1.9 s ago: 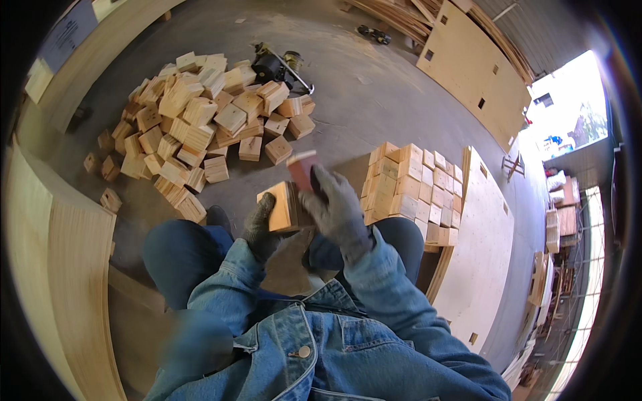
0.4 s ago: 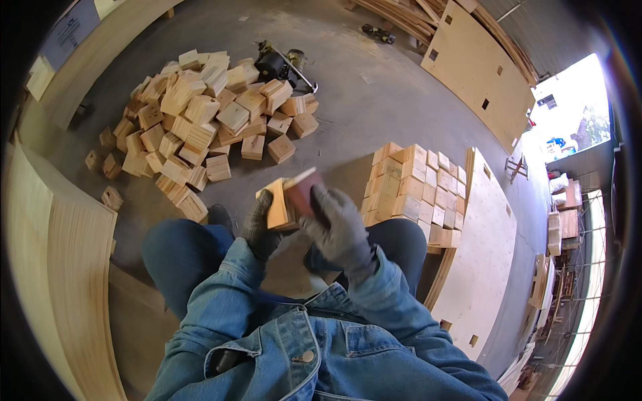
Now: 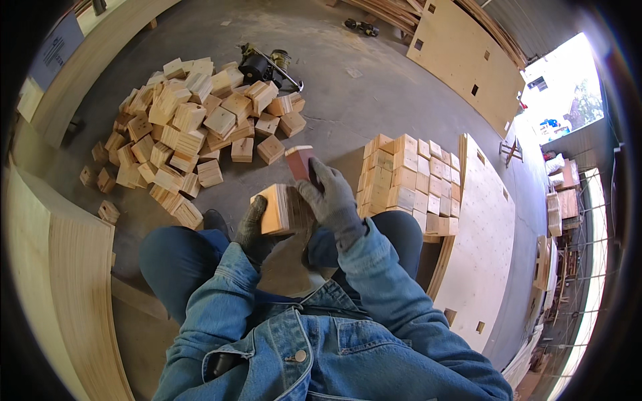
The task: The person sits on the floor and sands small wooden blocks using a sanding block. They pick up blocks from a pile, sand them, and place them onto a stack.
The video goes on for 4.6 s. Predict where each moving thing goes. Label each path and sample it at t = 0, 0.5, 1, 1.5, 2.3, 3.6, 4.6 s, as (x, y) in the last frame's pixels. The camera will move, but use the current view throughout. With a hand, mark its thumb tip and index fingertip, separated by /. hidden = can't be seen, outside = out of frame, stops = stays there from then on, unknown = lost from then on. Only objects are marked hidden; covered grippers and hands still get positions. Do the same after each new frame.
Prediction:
layered wooden block: (279, 210) (284, 213) (281, 211) (283, 211) (267, 206) (288, 220) (287, 222)
reddish-brown sanding block: (303, 169) (307, 170) (306, 167) (308, 168) (289, 207) (316, 180) (315, 180)
left hand: (257, 195)/(282, 192) (258, 197)/(284, 193) (260, 196)/(285, 194) (261, 196)/(286, 194) (251, 195)/(270, 193) (272, 202)/(290, 202) (273, 208)/(286, 208)
right hand: (299, 193)/(312, 165) (305, 194)/(317, 168) (305, 186)/(314, 165) (306, 186)/(318, 163) (294, 226)/(303, 197) (314, 196)/(325, 176) (311, 199)/(322, 179)

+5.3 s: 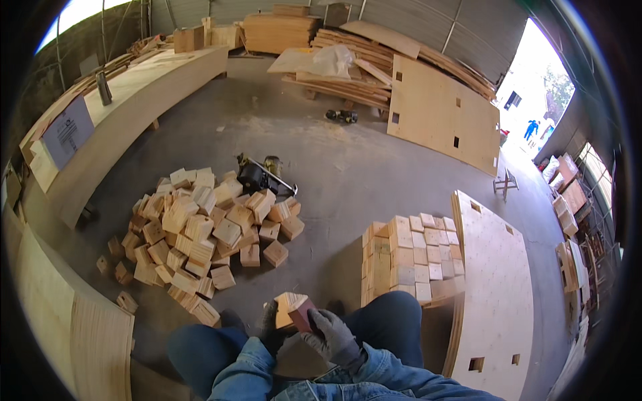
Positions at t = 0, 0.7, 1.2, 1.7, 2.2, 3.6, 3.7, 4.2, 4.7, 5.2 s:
layered wooden block: (286, 309) (291, 311) (285, 311) (288, 312) (279, 306) (282, 308) (280, 308) (276, 306) stops
reddish-brown sanding block: (304, 318) (298, 280) (291, 288) (293, 290) (293, 304) (309, 323) (309, 323) (309, 316) (307, 314) (293, 308)
left hand: (271, 301)/(291, 300) (269, 301)/(288, 298) (267, 301)/(289, 299) (268, 300)/(292, 296) (257, 297)/(281, 290) (253, 304)/(265, 291) (248, 300)/(266, 290) (252, 306)/(265, 293) (245, 299)/(273, 288) (250, 296)/(272, 288)
right hand: (308, 328)/(315, 305) (300, 297)/(307, 276) (297, 306)/(302, 283) (300, 308)/(305, 281) (301, 322)/(305, 293) (319, 311)/(301, 311) (317, 311)/(300, 310) (306, 318)/(304, 302) (301, 319)/(306, 300) (298, 329)/(304, 300)

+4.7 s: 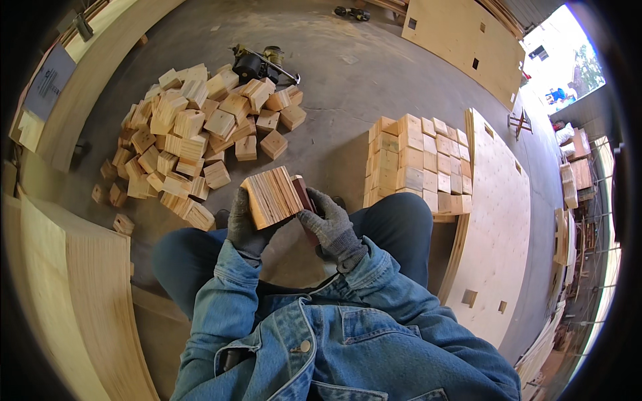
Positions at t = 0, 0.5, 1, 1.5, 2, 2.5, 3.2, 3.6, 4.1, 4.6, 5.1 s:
layered wooden block: (272, 197) (269, 196) (263, 197) (268, 195) (272, 193) (277, 195) (287, 203) (276, 204) stops
reddish-brown sanding block: (306, 209) (290, 199) (284, 204) (289, 203) (293, 202) (299, 203) (308, 177) (290, 187) (292, 181) (283, 175) (282, 174)
left hand: (235, 190)/(269, 176) (242, 187)/(267, 177) (240, 190)/(262, 181) (246, 188)/(266, 183) (249, 189)/(269, 183) (254, 188)/(271, 184) (262, 189)/(281, 188) (258, 190)/(275, 188) (258, 192)/(276, 189) (259, 191)/(278, 188) (263, 190)/(279, 190)
right hand: (299, 214)/(306, 192) (295, 225)/(303, 189) (288, 221)/(297, 190) (293, 219)/(301, 192) (296, 216)/(303, 189) (299, 213)/(308, 186) (303, 182)/(311, 161) (291, 205)/(301, 175) (294, 198)/(304, 170) (286, 197)/(296, 171) (287, 194)/(295, 165)

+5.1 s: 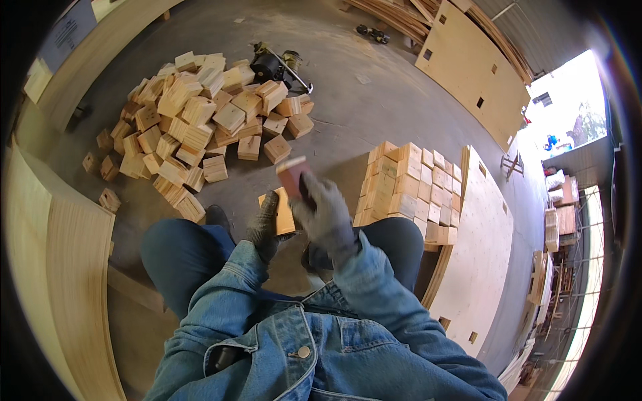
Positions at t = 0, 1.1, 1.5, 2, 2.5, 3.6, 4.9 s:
layered wooden block: (281, 212) (296, 213) (274, 208) (287, 212) (300, 214) (282, 202) (278, 201)
reddish-brown sanding block: (295, 181) (313, 161) (300, 203) (332, 198) (325, 213) (327, 209) (293, 217)
left hand: (269, 193)/(283, 196) (272, 195)/(292, 197) (259, 192)/(281, 192) (264, 192)/(283, 195) (286, 225)/(292, 195) (250, 187)/(281, 185) (258, 189)/(281, 188)
right hand: (297, 202)/(309, 175) (309, 184)/(323, 161) (298, 222)/(312, 192) (337, 193)/(335, 186) (338, 205)/(321, 206) (329, 208)/(330, 196) (296, 235)/(309, 201)

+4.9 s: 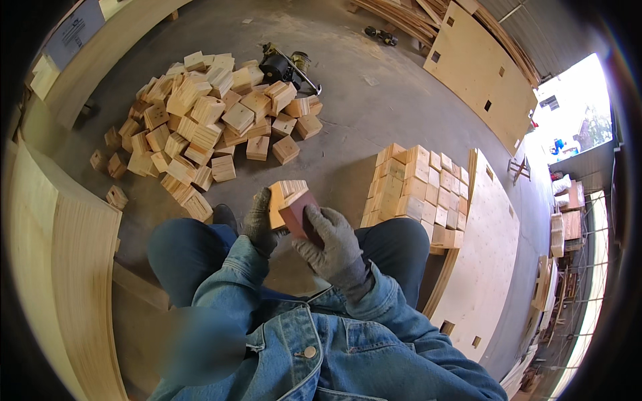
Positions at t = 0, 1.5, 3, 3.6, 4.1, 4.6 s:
layered wooden block: (286, 202) (292, 204) (292, 204) (297, 219) (300, 212) (302, 213)
reddish-brown sanding block: (301, 218) (312, 218) (331, 216) (336, 209) (354, 198) (324, 204)
left hand: (266, 190)/(289, 189) (269, 190)/(295, 191) (269, 191)/(290, 193) (281, 201)/(290, 202) (305, 219)/(288, 187) (308, 231)/(290, 193)
right hand: (303, 235)/(316, 201) (312, 236)/(325, 204) (329, 219)/(333, 198) (343, 210)/(340, 193) (354, 201)/(358, 180) (327, 228)/(333, 197)

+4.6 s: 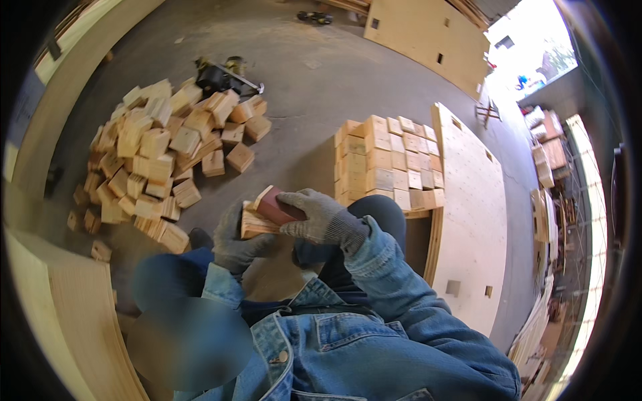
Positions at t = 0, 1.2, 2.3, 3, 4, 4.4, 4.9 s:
layered wooden block: (260, 221) (218, 224) hidden (312, 141) (355, 118) stops
reddish-brown sanding block: (278, 207) (399, 188) stops
left hand: (271, 237)/(244, 203) (205, 220)/(199, 212) (228, 218)/(235, 213) (225, 217)/(225, 213) (234, 224)/(237, 225) (234, 224)/(237, 226) (247, 225)/(247, 222)
right hand: (288, 230)/(287, 196) (389, 194)/(407, 188) (269, 239)/(249, 201) (321, 159)/(318, 134) (367, 135)/(365, 115) (370, 134)/(367, 115) (370, 130)/(367, 107)

